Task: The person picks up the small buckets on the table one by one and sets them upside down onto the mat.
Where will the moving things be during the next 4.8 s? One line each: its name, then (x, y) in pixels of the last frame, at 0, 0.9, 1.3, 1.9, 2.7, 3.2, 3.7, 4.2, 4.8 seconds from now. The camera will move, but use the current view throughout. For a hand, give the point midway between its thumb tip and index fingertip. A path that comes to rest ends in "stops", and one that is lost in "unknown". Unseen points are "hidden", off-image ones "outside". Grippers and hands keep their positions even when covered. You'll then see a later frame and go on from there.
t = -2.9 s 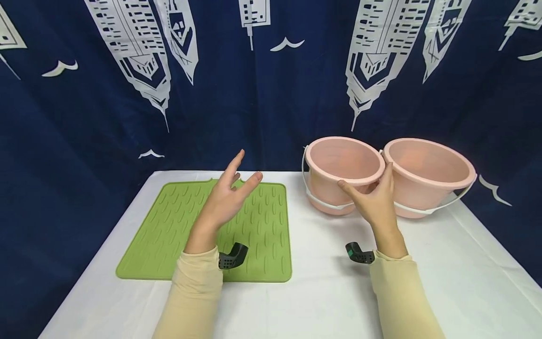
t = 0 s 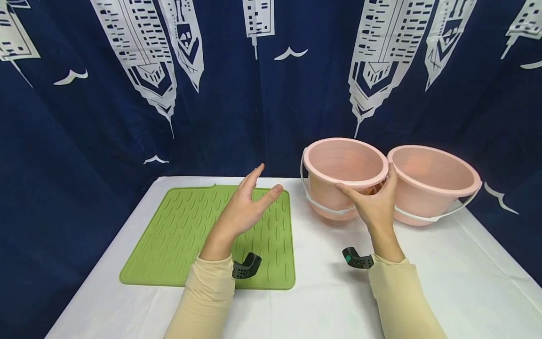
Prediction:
small pink bucket with white handle: (344, 179) (317, 179) (303, 189) (302, 193) (301, 197) (301, 197) (306, 191) (315, 182) (314, 179)
left hand: (277, 174) (272, 172) (270, 174) (269, 181) (276, 184) (275, 183) (269, 180) (266, 192) (277, 196)
right hand: (368, 171) (352, 172) (342, 181) (345, 185) (346, 192) (342, 192) (349, 186) (363, 179) (369, 177)

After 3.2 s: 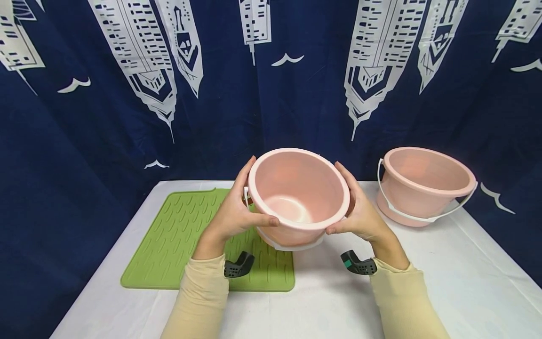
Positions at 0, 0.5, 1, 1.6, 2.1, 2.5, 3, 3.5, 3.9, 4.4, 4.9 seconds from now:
small pink bucket with white handle: (298, 199) (303, 192) (311, 184) (311, 181) (305, 179) (293, 182) (285, 184) (295, 196) (302, 204) (306, 211) (305, 211)
left hand: (272, 185) (267, 182) (265, 194) (275, 198) (271, 196) (262, 194) (254, 188) (267, 193) (275, 199) (281, 201) (284, 205)
right hand: (338, 194) (345, 187) (358, 180) (364, 178) (359, 181) (352, 185) (353, 189) (354, 189) (343, 196) (332, 200) (327, 201)

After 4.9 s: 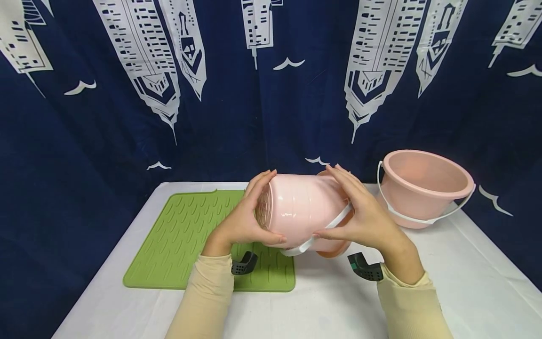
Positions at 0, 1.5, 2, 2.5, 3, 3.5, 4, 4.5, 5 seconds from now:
small pink bucket with white handle: (306, 212) (304, 213) (303, 207) (305, 199) (298, 203) (299, 203) (297, 203) (294, 199) (283, 199)
left hand: (286, 205) (294, 206) (287, 199) (274, 188) (273, 189) (281, 194) (280, 194) (276, 192) (271, 190)
right hand: (327, 202) (313, 215) (319, 207) (332, 201) (326, 205) (333, 201) (326, 197) (323, 196) (320, 195)

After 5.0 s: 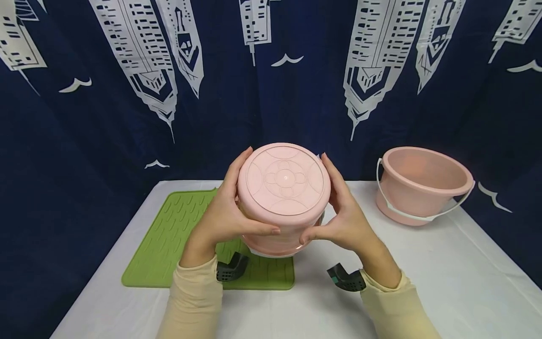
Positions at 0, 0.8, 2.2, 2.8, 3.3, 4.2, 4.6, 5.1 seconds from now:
small pink bucket with white handle: (282, 198) (192, 185) (180, 204) stops
left hand: (269, 189) (179, 166) (159, 187) (156, 185) (169, 160) (249, 182) (267, 193) (266, 196)
right hand: (319, 193) (322, 189) (323, 190) (322, 192) (331, 187) (399, 168) (427, 170) (448, 180)

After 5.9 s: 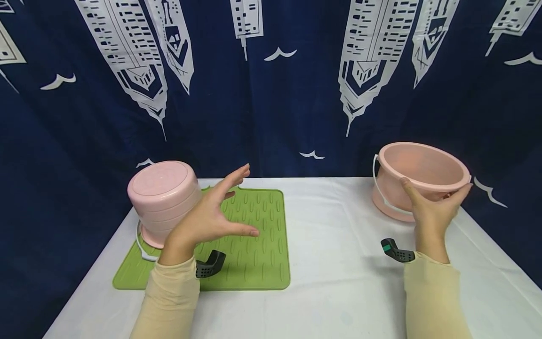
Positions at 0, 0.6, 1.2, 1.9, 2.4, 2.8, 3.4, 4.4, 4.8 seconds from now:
small pink bucket with white handle: (420, 180) (421, 179) (421, 180) (387, 174) (344, 174) (324, 179) (304, 189) (291, 201) (291, 201)
left hand: (259, 198) (260, 199) (263, 200) (266, 201) (267, 202) (269, 201) (267, 198) (257, 202) (259, 203)
right hand: (440, 177) (441, 179) (441, 178) (415, 168) (377, 168) (361, 176) (344, 188) (335, 197) (334, 197)

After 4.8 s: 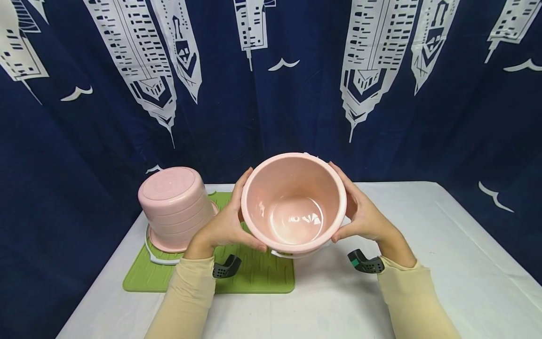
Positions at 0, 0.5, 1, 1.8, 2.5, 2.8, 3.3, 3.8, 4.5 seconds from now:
small pink bucket with white handle: (294, 203) (292, 205) (295, 205) (298, 199) (304, 188) (303, 187) (295, 187) (285, 188) (278, 190)
left hand: (264, 206) (262, 205) (264, 206) (259, 199) (267, 203) (271, 204) (266, 200) (258, 195) (255, 190)
right hand: (337, 200) (338, 203) (337, 206) (339, 197) (353, 183) (353, 183) (354, 188) (352, 189) (349, 191)

